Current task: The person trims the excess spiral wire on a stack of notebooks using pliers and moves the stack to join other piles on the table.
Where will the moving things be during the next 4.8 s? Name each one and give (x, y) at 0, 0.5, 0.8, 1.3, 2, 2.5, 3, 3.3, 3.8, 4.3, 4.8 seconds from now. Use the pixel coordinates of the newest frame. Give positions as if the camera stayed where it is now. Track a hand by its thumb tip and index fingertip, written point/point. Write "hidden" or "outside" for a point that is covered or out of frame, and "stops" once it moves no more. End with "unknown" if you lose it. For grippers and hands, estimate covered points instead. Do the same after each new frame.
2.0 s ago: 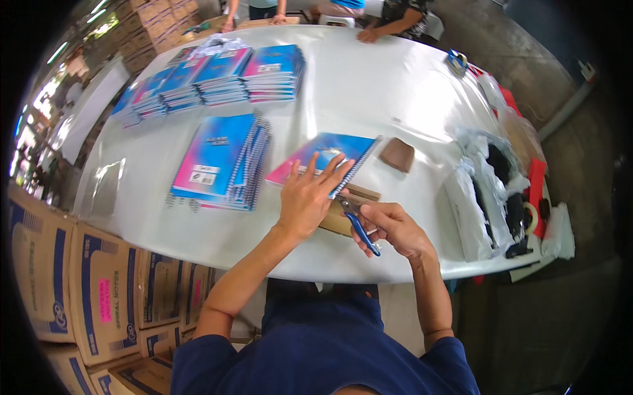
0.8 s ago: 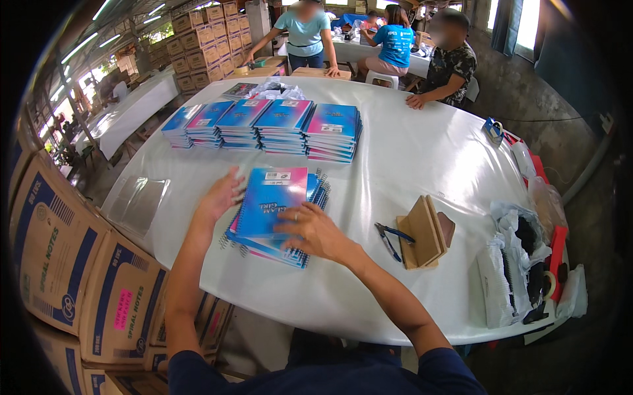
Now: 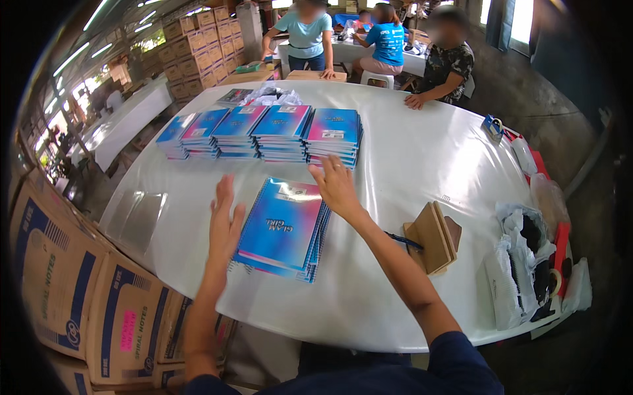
left hand: (246, 204)/(235, 181) (301, 263)/(298, 240) (238, 223)/(227, 195) (247, 193)/(258, 202) (245, 184)/(265, 191) (294, 290)/(296, 270) (301, 280)/(305, 259) (231, 199)/(224, 178) (253, 183)/(271, 192) (251, 205)/(277, 213) (248, 210)/(274, 215)
right hand: (307, 175)/(324, 157) (269, 196)/(291, 198) (323, 157)/(323, 148) (320, 214)/(324, 211) (324, 191)/(327, 190) (279, 166)/(293, 187) (275, 185)/(290, 189) (358, 173)/(347, 172) (333, 190)/(309, 197) (332, 214)/(312, 211) (328, 227)/(318, 220)

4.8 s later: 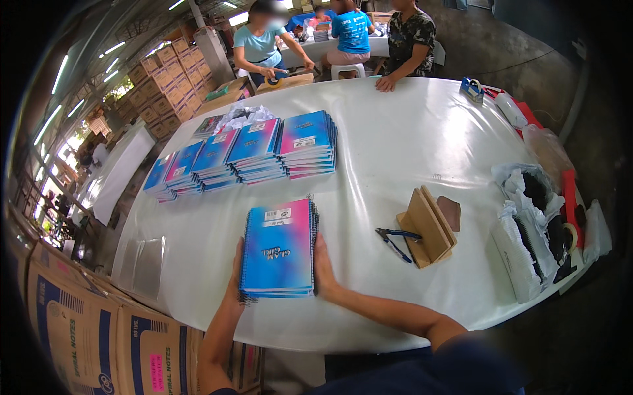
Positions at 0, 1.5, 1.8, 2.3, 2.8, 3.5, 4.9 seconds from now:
blue and pink spiral notebook: (278, 246) (302, 286) (302, 287) (304, 288) (295, 278) (283, 262) (280, 278)
stack of blue and pink spiral notebooks: (280, 250) (303, 287) (303, 288) (306, 290) (303, 283) (295, 271) (290, 284)
left hand: (241, 237)/(268, 235) (285, 236)/(299, 250) (297, 243)/(306, 259) (290, 236)/(303, 256) (291, 239)/(299, 253) (276, 234)/(286, 244) (238, 295)/(220, 271)
right hand: (322, 236)/(313, 230) (338, 331)/(331, 321) (338, 337)/(326, 327) (306, 346)/(293, 332) (295, 331)/(287, 313) (330, 320)/(330, 308) (316, 253)/(329, 250)

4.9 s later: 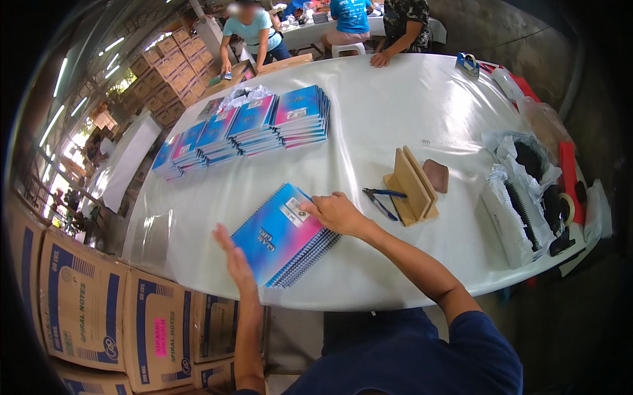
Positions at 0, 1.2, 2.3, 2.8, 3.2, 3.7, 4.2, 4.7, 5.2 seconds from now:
blue-handled cutting pliers: (381, 198) hidden (375, 194) (370, 211) (368, 214) (367, 221) (362, 238) (364, 238) (340, 249)
blue and pink spiral notebook: (274, 232) (285, 224) (273, 210) (270, 208) (268, 211) (266, 208) (268, 215) (265, 208) (285, 218)
stack of blue and pink spiral notebooks: (283, 238) (292, 230) (283, 220) (281, 218) (278, 220) (278, 218) (288, 231) (285, 224) (291, 231)
left hand: (234, 244)/(220, 224) (251, 260)/(264, 247) (284, 267)/(247, 250) (282, 265)/(254, 254) (280, 267)/(249, 257) (279, 268)/(248, 254) (326, 217)/(317, 177) (321, 228)/(325, 206) (339, 208)/(350, 191)
right hand: (306, 207)/(320, 207) (329, 179)/(325, 213) (381, 208)/(377, 190) (366, 230)/(368, 207) (363, 224)/(371, 210) (359, 228)/(373, 217) (365, 220)/(351, 242) (372, 224)/(350, 243) (347, 224)/(322, 255)

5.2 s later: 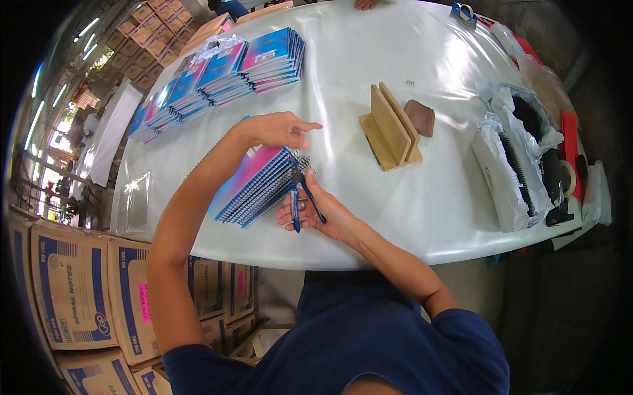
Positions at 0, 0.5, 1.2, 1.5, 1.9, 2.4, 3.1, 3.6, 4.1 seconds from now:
blue-handled cutting pliers: (301, 197) (294, 186) (294, 193) (297, 187) (294, 196) (294, 197) (298, 192) (300, 191) (305, 194)
blue and pink spiral notebook: (245, 166) (236, 160) (235, 159) (236, 158) (232, 158) stops
left hand: (303, 151)/(318, 133) (292, 150)/(329, 135) (294, 152)/(328, 135) (293, 154)/(327, 143) (294, 155)/(329, 144) (295, 157)/(329, 146) (298, 159)/(331, 148) stops
right hand: (312, 168)/(286, 204) (305, 158)/(283, 192) (307, 164)/(280, 201) (308, 164)/(292, 196) (306, 167)/(283, 203) (306, 170)/(286, 207) (311, 167)/(289, 201) (313, 167)/(292, 201) (318, 171)/(298, 203)

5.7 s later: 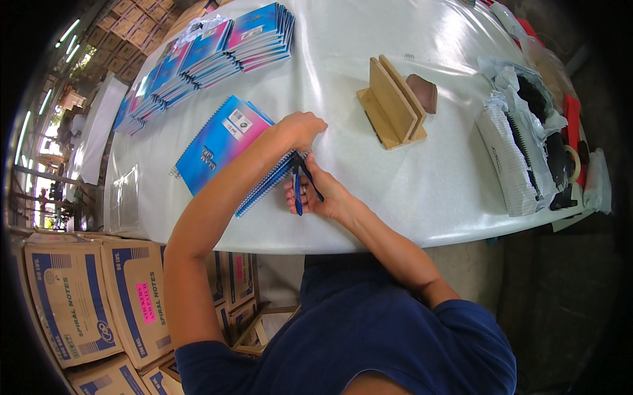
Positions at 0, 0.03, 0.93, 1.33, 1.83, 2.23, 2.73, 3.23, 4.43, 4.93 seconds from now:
blue-handled cutting pliers: (302, 181) (301, 180) (306, 183) (307, 189) (318, 187) (397, 153) (407, 163) (407, 163) (407, 163) (395, 157)
blue and pink spiral notebook: (221, 146) (221, 146) (224, 147) (223, 148) (223, 149) (223, 149) (223, 149) (223, 149) (211, 156) (226, 140)
left hand: (299, 145)/(323, 126) (299, 145)/(323, 126) (304, 148)/(326, 130) (303, 146)/(324, 130) (308, 156)/(325, 133) (310, 161)/(332, 137) (324, 169)/(323, 133) (276, 215)/(262, 191) (247, 218)/(206, 218) (235, 199)/(215, 193)
right hand: (311, 150)/(289, 186) (311, 149)/(289, 184) (312, 155)/(297, 183) (317, 161)/(289, 193) (322, 159)/(308, 189) (385, 169)/(410, 142) (325, 183)/(331, 141) (319, 174)/(324, 157) (520, 39)/(526, 42) (402, 169)/(411, 151)

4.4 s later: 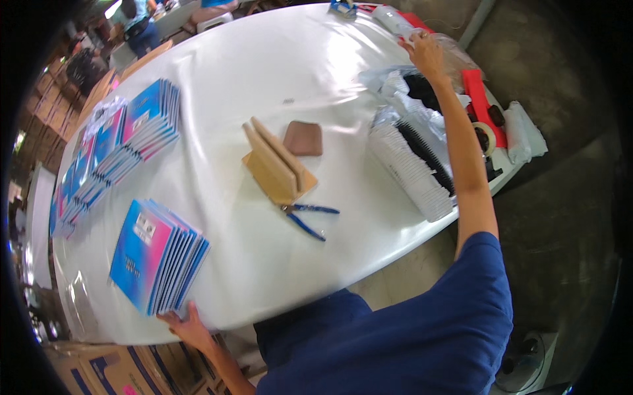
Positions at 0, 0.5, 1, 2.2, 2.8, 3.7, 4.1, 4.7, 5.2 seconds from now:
blue-handled cutting pliers: (305, 216) (295, 212) (302, 245) (174, 237) (176, 241) (181, 238) (179, 244) (182, 237) (186, 235)
blue and pink spiral notebook: (139, 254) (148, 233) (130, 249) (134, 241) stops
stack of blue and pink spiral notebooks: (157, 258) (160, 239) (143, 260) (149, 247) stops
left hand: (188, 303)/(155, 312) (174, 286)/(155, 285) (153, 277)/(134, 266) (178, 243)/(161, 225) (182, 247)/(160, 225) (183, 248)/(158, 222) (185, 250)/(157, 221) (191, 253)/(157, 226) (192, 254)/(159, 224)
right hand: (401, 39)/(410, 39) (306, 220)/(309, 201) (317, 254)/(299, 235) (184, 224)/(169, 228) (186, 229)/(174, 235) (196, 232)/(188, 235) (191, 236)/(185, 240) (195, 234)/(190, 238) (203, 234)/(195, 238)

